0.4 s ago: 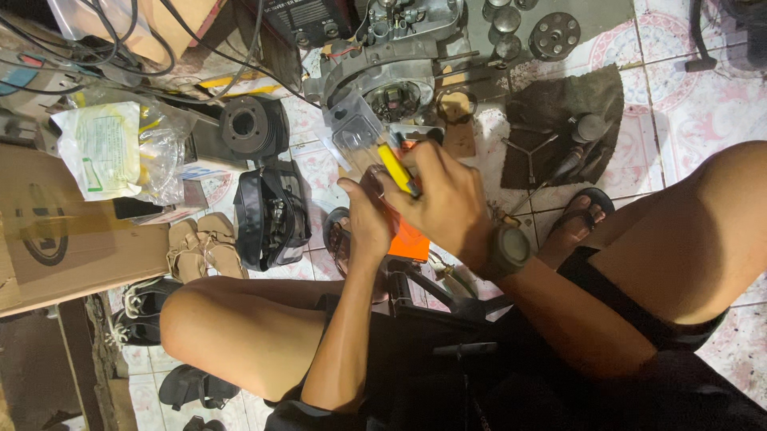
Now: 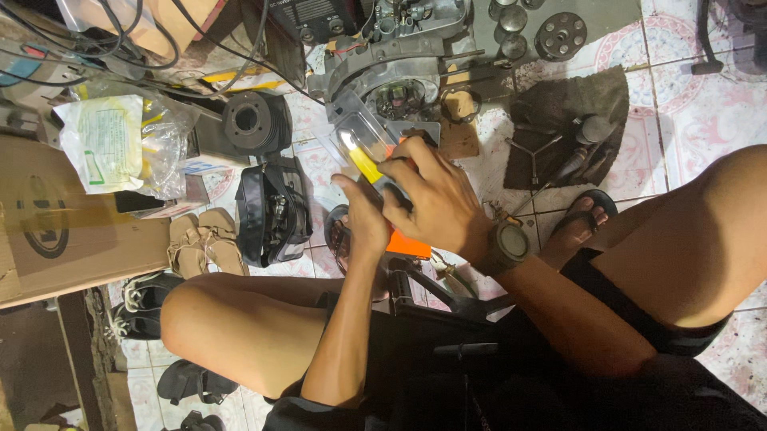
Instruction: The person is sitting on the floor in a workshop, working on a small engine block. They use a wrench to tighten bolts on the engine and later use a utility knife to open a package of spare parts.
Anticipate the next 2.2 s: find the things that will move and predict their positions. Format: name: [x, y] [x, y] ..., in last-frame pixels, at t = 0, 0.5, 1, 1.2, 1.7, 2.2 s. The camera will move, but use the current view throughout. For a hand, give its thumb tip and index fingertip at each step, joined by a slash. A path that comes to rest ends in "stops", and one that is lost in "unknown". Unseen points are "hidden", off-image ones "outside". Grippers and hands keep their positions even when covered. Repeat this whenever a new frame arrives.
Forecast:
yellow and gray utility knife: [378, 180] [368, 175] [352, 176] [346, 177] [332, 176] [285, 171]
clear plastic blister pack: [366, 148] [351, 155] [337, 162] [333, 162] [320, 160] [259, 159]
orange, black and white packaging card: [410, 198] [408, 176] [412, 174] [393, 174] [379, 179] [391, 207]
left hand: [338, 172]/[367, 164] [369, 161]/[380, 162] [351, 161]/[353, 155] [341, 160]/[347, 159] [336, 159]/[345, 146] [276, 160]/[280, 141]
right hand: [384, 191]/[383, 172] [424, 157]/[435, 155] [412, 195]/[396, 156] [400, 223]/[385, 181] [394, 233]/[393, 203] [409, 247]/[394, 183]

